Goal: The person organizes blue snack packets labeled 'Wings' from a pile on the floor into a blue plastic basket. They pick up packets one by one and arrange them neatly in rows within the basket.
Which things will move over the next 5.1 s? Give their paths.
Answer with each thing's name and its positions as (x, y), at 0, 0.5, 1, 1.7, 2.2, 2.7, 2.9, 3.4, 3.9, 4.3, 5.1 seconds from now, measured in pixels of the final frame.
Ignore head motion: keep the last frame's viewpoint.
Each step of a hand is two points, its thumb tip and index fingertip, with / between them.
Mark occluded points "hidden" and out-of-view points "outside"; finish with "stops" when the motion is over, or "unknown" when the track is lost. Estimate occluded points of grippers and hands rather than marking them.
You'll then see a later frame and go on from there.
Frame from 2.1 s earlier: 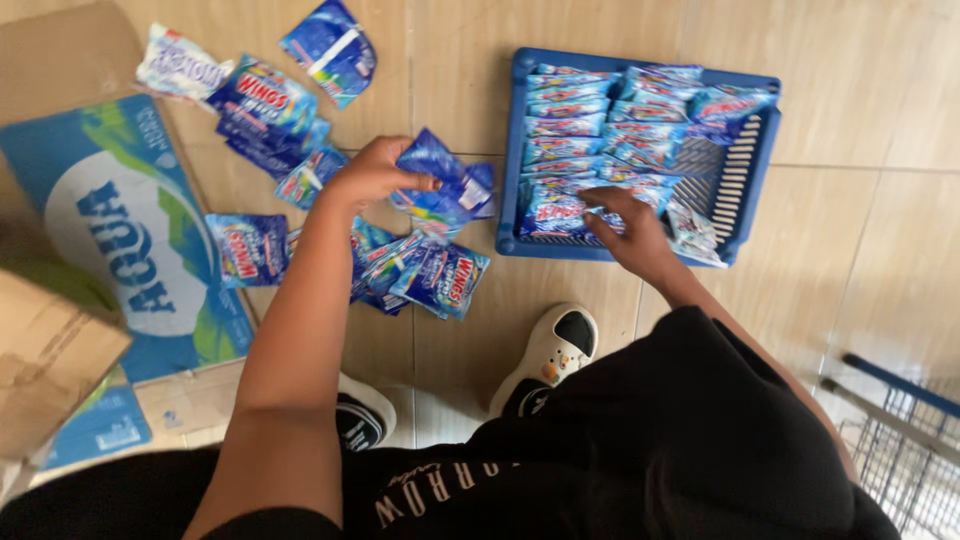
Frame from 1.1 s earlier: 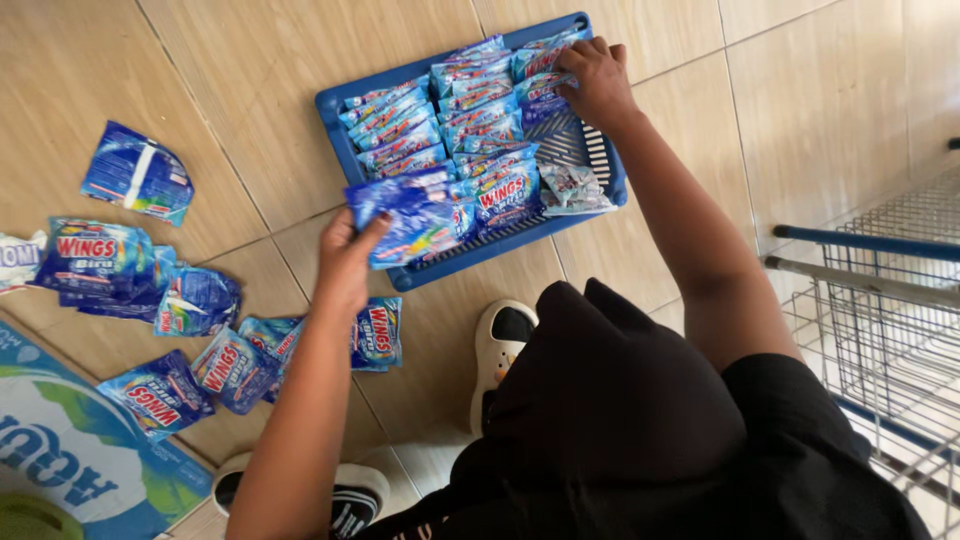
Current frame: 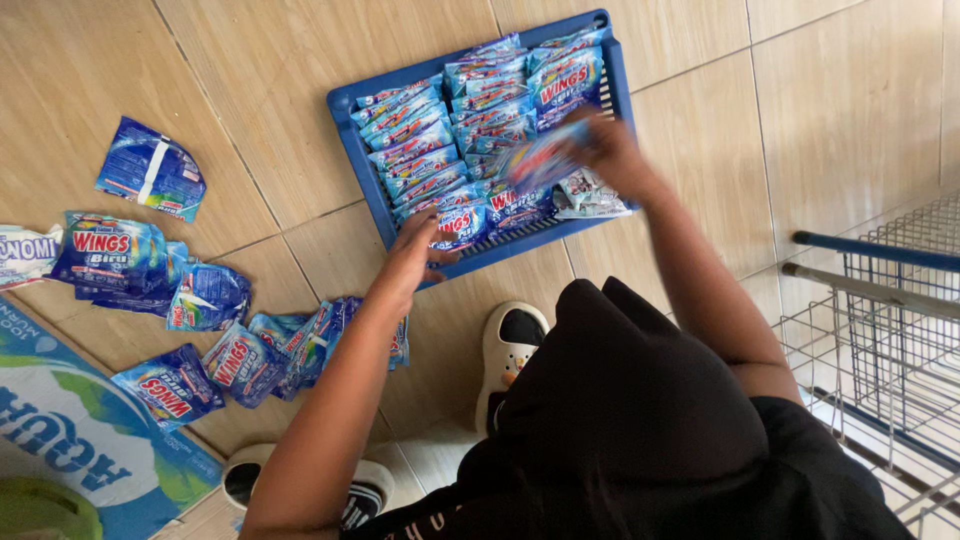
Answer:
blue plastic basket: (483, 147) (483, 147) (487, 120) (407, 129) (396, 138) stops
blue Wings packet: (546, 156) (513, 103) (422, 152) (422, 152) (422, 152) hidden hidden hidden hidden hidden hidden
small bunch of blue Wings packets: (342, 336) (342, 336) (342, 336) (354, 332) (407, 273) (389, 235) (385, 231) (401, 208) (421, 210) (404, 238) (402, 239)
left hand: (433, 220)/(440, 211) (433, 245)/(432, 232) (317, 310)/(289, 287) (345, 338)/(325, 320) (388, 274)/(393, 259) (379, 228)/(357, 204) (368, 227)/(348, 207) (359, 218)/(365, 203) (421, 218)/(408, 187) (394, 238)/(370, 200) (388, 244)/(373, 203)
right hand: (562, 151)/(560, 133) (558, 110)/(575, 73) (597, 104)/(616, 84) (499, 143)/(495, 96) (436, 257)/(424, 212) (519, 129)/(516, 101) (487, 132)/(465, 117) (456, 178)/(432, 112) (432, 247)/(420, 188) (517, 161)/(505, 136) (490, 132)/(481, 124)

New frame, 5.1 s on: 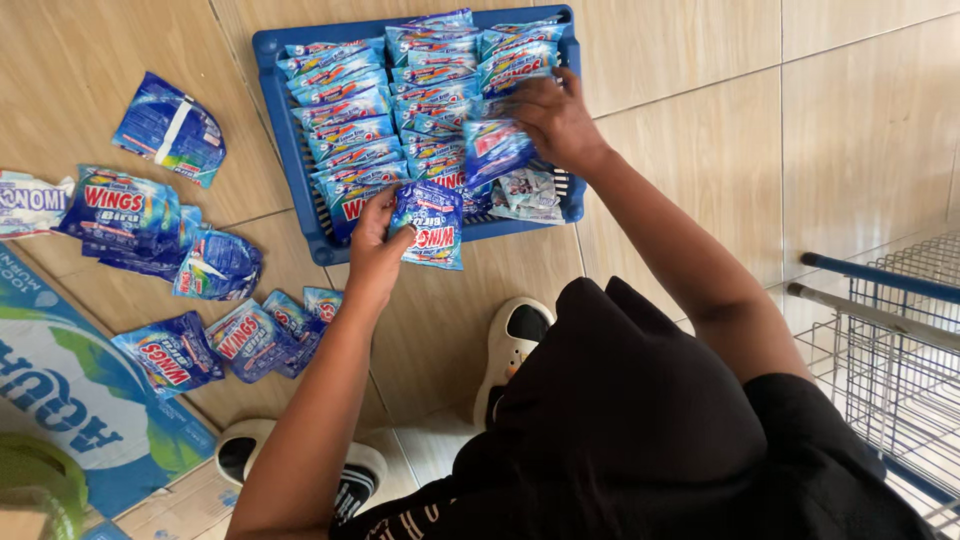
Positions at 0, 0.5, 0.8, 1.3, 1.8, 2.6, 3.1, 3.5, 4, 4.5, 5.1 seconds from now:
small bunch of blue Wings packets: (427, 225) (436, 226) (447, 209) (479, 177) (530, 149) (527, 119) (525, 115) stops
stack of blue Wings packets: (122, 208) (122, 208) (122, 208) (122, 208) (122, 208) (122, 208) (122, 208) (76, 189) (98, 195) (95, 152) (411, 213)
left hand: (413, 229)/(401, 186) (417, 230)/(405, 187) (422, 224)/(409, 183) (446, 206)/(432, 185) (472, 212)/(450, 180) (328, 312)/(330, 299) (217, 471)/(243, 470) (207, 497)/(234, 494) (211, 516)/(238, 510) (193, 477)/(221, 471) (340, 241)/(365, 212)
right hand: (525, 125)/(518, 117) (519, 166)/(497, 127) (507, 164)/(501, 110) (492, 209)/(487, 176) (541, 153)/(547, 127) (507, 143)/(518, 123) (225, 219)/(187, 193) (102, 217)/(107, 159) (132, 222)/(134, 197) (139, 169)/(113, 139) (447, 240)/(429, 189)

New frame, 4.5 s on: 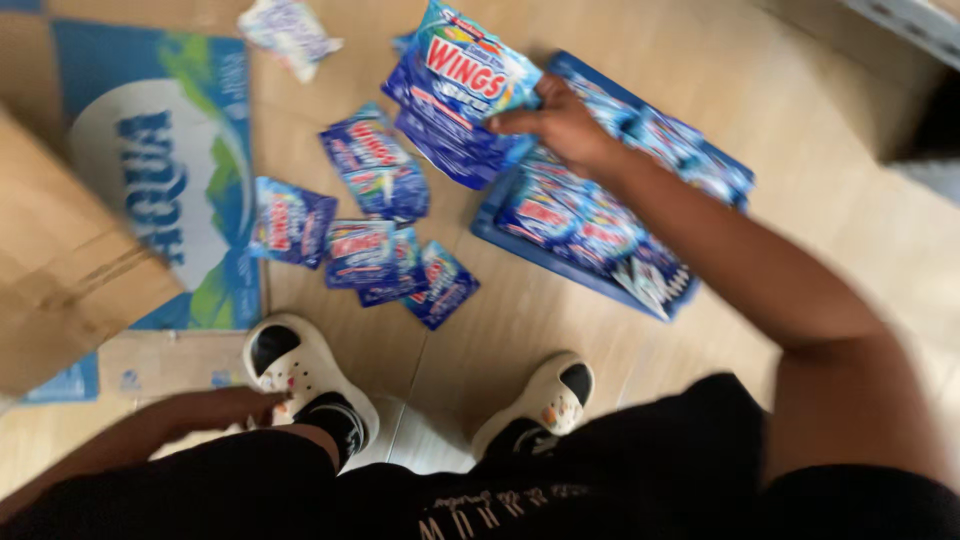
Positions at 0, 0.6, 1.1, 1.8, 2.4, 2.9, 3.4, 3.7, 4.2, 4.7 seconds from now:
stack of blue Wings packets: (462, 90) (651, 295) (699, 307) (698, 276) (697, 276) (699, 281) (705, 281) (706, 280) (706, 256) (738, 263)
white Ekonomi packet: (646, 282) (646, 282) (646, 282) (646, 282) (646, 282) (646, 282) (646, 282) (646, 282) (646, 282) (683, 296)
left hand: (269, 387)/(276, 394) (615, 286)/(617, 271) (701, 300)/(693, 280) (657, 321)/(681, 306) (653, 326)/(681, 303) (690, 326)/(691, 316) (685, 313)/(696, 301) (683, 308)/(693, 296) (689, 286)/(705, 278) (683, 294)/(696, 284)
right hand: (496, 128)/(488, 93) (691, 340)/(688, 291) (717, 332)/(713, 305) (719, 292)/(736, 268) (719, 290)/(720, 263) (709, 300)/(709, 263) (718, 251)/(736, 225) (708, 270)/(719, 231) (719, 253)/(729, 216) (755, 261)/(767, 238)

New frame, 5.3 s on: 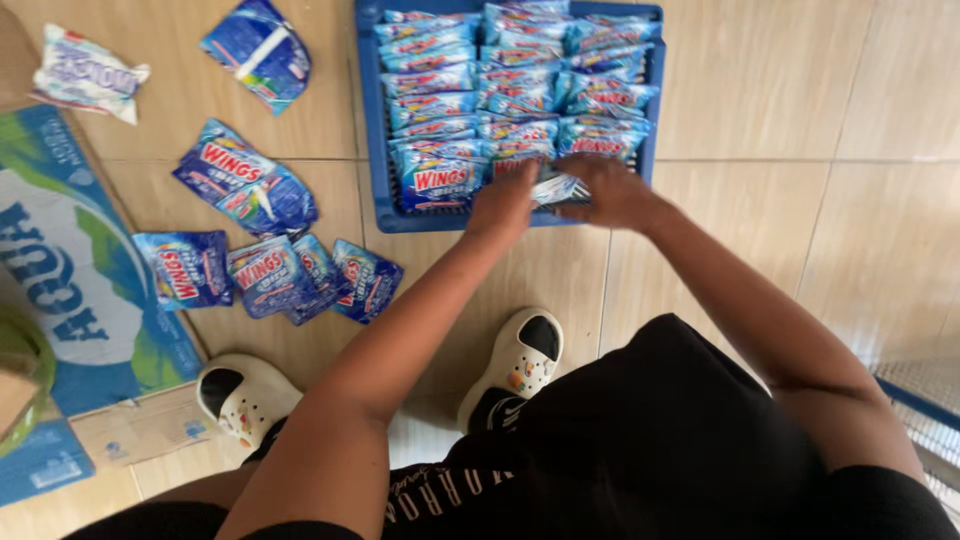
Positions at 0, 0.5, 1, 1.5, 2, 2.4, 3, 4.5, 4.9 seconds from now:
blue Wings packet: (225, 165) (225, 165) (231, 159) (284, 99) (589, 136) (583, 163) (602, 160) hidden hidden
crumpled blue Wings packet: (276, 202) (276, 202) (282, 199) (342, 168) (516, 275) (509, 250) (556, 213) (558, 170) (558, 170)
blue packet with white seam: (258, 52) (258, 52) (258, 52) (258, 52) (258, 52) (258, 52) (258, 52) (256, 42) (290, 41)
white Ekonomi packet: (557, 187) (496, 192) (493, 186) (504, 178) stops
left hand: (531, 193)/(535, 174) (476, 193)/(467, 161) (264, 193)/(176, 167) (298, 158)/(293, 126) (503, 254)/(509, 257) (494, 234)/(499, 233) (527, 214)/(528, 214) (303, 88)/(254, 43) (301, 71)/(298, 58)
right hand: (568, 204)/(558, 161) (521, 189)/(536, 152) (528, 177)/(525, 137) (503, 205)/(495, 166) (605, 146)/(599, 138) (590, 159)/(584, 139) (575, 209)/(574, 200) (572, 167)/(566, 126) (535, 176)/(528, 154)

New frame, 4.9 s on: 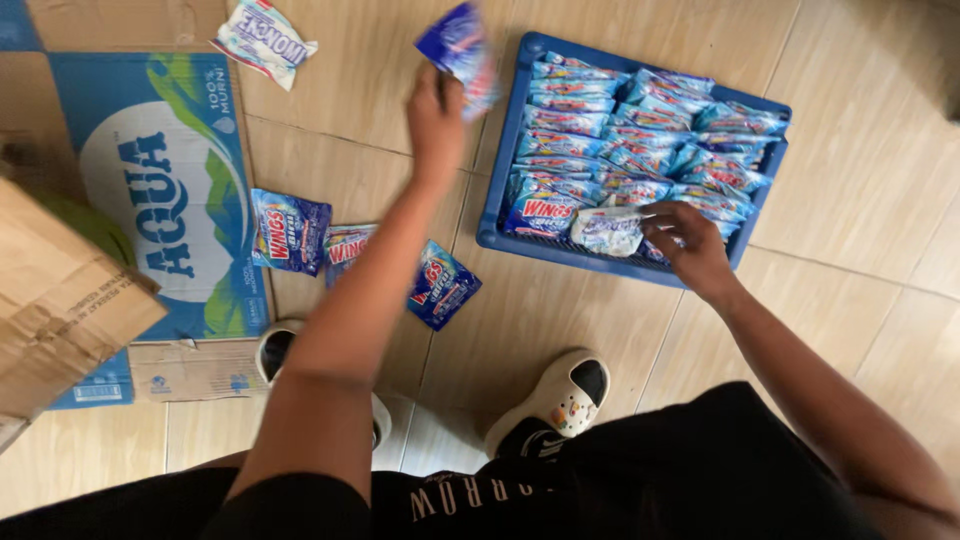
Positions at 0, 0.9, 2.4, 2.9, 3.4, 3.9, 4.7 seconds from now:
blue packet with white seam: (459, 57) (698, 235) hidden hidden hidden hidden hidden
white Ekonomi packet: (264, 42) (264, 42) (634, 207) (599, 237) (610, 223) (611, 218) (620, 233)
blue Wings packet: (291, 233) (291, 233) (291, 233) (291, 233) (291, 233) (291, 233) (339, 268)
overlapping blue Wings packets: (413, 273) (413, 273) (413, 273) (413, 273) (413, 273) (413, 273) (395, 286)
left hand: (459, 85)/(457, 72) (597, 250)/(602, 239) (634, 263)/(644, 233) (597, 202)/(613, 199) (596, 195)/(595, 189) (437, 213)/(422, 176) (359, 271)/(293, 246)
right hand: (649, 231)/(646, 209) (698, 249)/(696, 225) (672, 227)/(666, 204) (628, 253)/(630, 213) (618, 250)/(636, 210) (604, 255)/(622, 203) (427, 301)/(433, 273)

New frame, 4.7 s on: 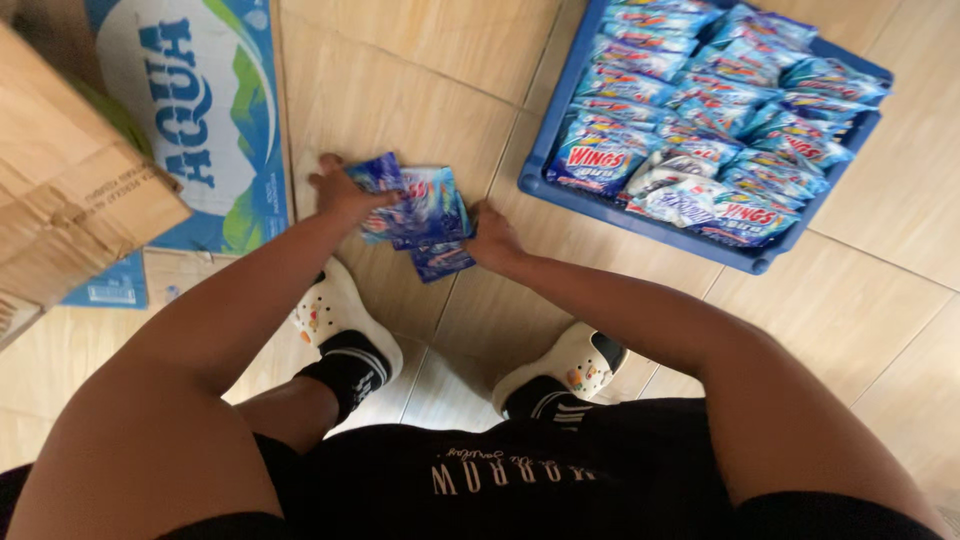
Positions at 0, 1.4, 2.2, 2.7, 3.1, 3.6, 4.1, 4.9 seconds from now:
blue Wings packet: (375, 189) (592, 281) (626, 276) (640, 274) (658, 267) (663, 266) (676, 265) (765, 224)
overlapping blue Wings packets: (432, 218) (800, 207) (799, 219) (800, 213) (818, 220) (806, 213) (813, 213) (849, 188)
left hand: (395, 196)/(329, 158) (609, 253)/(604, 248) (635, 250)/(632, 249) (648, 248)/(645, 245) (667, 239)/(665, 235) (674, 240)/(672, 236) (687, 239)/(684, 234) (638, 143)/(640, 87)
right hand: (462, 240)/(472, 212) (802, 225)/(807, 205) (752, 250)/(811, 191) (757, 244)/(768, 214) (767, 267)/(772, 230) (765, 231)/(818, 176) (766, 241)/(796, 195) (763, 229)/(822, 192)

